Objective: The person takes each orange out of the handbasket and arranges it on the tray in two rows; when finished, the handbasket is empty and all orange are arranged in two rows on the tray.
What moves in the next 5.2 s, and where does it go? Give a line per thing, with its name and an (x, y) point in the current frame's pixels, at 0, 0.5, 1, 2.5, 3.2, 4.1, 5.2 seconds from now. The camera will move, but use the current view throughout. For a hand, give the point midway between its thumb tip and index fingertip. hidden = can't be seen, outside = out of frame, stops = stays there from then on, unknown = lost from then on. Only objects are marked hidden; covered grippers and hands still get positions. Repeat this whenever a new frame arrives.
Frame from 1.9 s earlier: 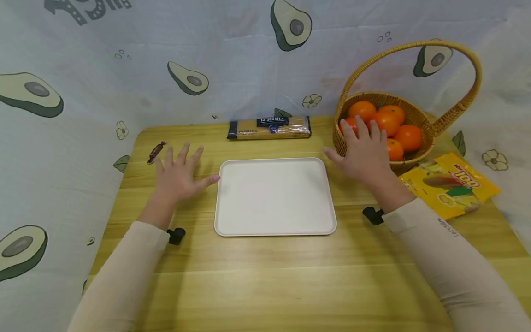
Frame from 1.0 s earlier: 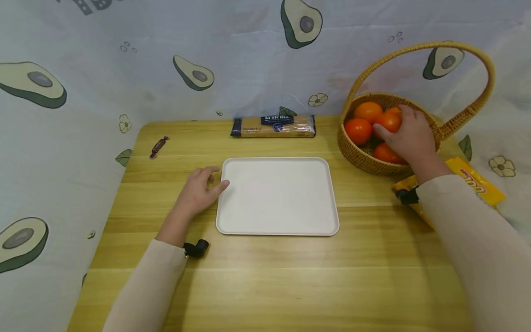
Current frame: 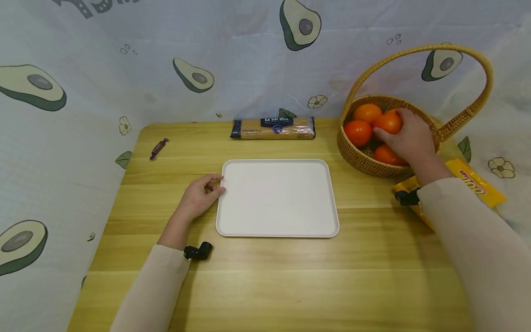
orange: (388, 125) (383, 120) (354, 138) (240, 169) (234, 170) (232, 165) (232, 165)
right hand: (400, 117) (395, 112) (363, 134) (247, 167) (241, 169) (241, 164) (284, 163)

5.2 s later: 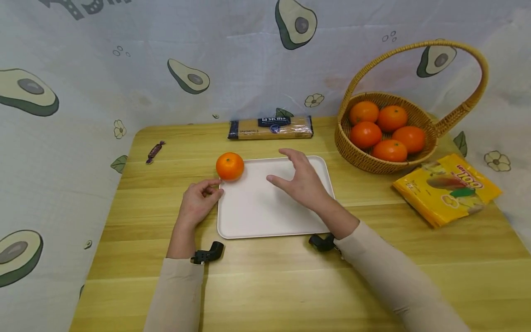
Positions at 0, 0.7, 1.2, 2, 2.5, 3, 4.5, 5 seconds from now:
orange: (390, 151) (390, 151) (390, 151) (390, 149) (389, 150) (390, 148) (338, 155) (305, 175)
right hand: (283, 163) (386, 140) (405, 141) (403, 144) (400, 147) (400, 147) (344, 155) (310, 174)

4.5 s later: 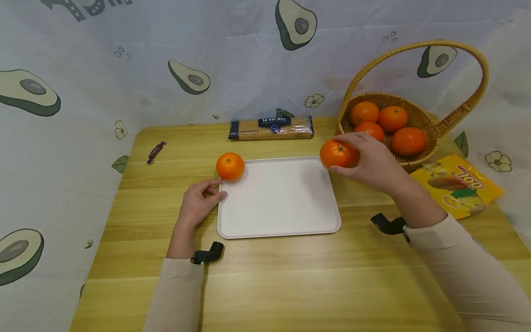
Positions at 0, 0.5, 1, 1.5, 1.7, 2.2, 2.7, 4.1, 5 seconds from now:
orange: (337, 155) (304, 175) (277, 171) (275, 154) (276, 156) (273, 162) stops
right hand: (344, 155) (310, 175) (284, 169) (282, 150) (284, 152) (282, 158) (281, 160) (285, 157) (352, 126)

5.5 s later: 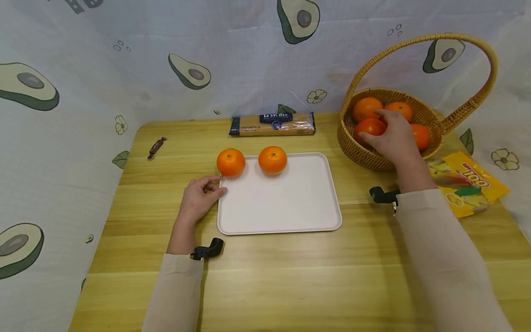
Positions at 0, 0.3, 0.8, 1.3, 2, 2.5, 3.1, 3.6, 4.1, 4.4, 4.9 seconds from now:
orange: (370, 130) (369, 130) (369, 129) (370, 129) (371, 126) (376, 117) (354, 135) (328, 154) (318, 157) stops
right hand: (380, 119) (379, 119) (380, 120) (380, 121) (382, 119) (388, 111) (364, 130) (336, 151) (327, 154) stops

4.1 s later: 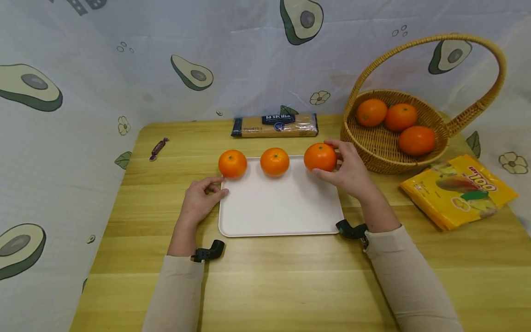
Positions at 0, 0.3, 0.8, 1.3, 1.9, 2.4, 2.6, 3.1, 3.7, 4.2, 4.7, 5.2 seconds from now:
right hand: (330, 156) (329, 158) (331, 159) (332, 159) (333, 158) (354, 144) (372, 135) (406, 134) (420, 138) stops

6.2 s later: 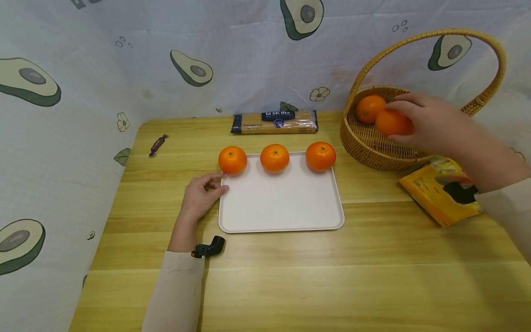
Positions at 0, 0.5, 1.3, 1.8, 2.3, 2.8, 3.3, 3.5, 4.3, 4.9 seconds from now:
orange: (394, 123) (349, 143) (282, 186) (245, 196) (234, 210) (232, 215) stops
right hand: (403, 124) (356, 151) (291, 192) (253, 198) (242, 211) (241, 216) (240, 216) (240, 216) (254, 198) (334, 148)

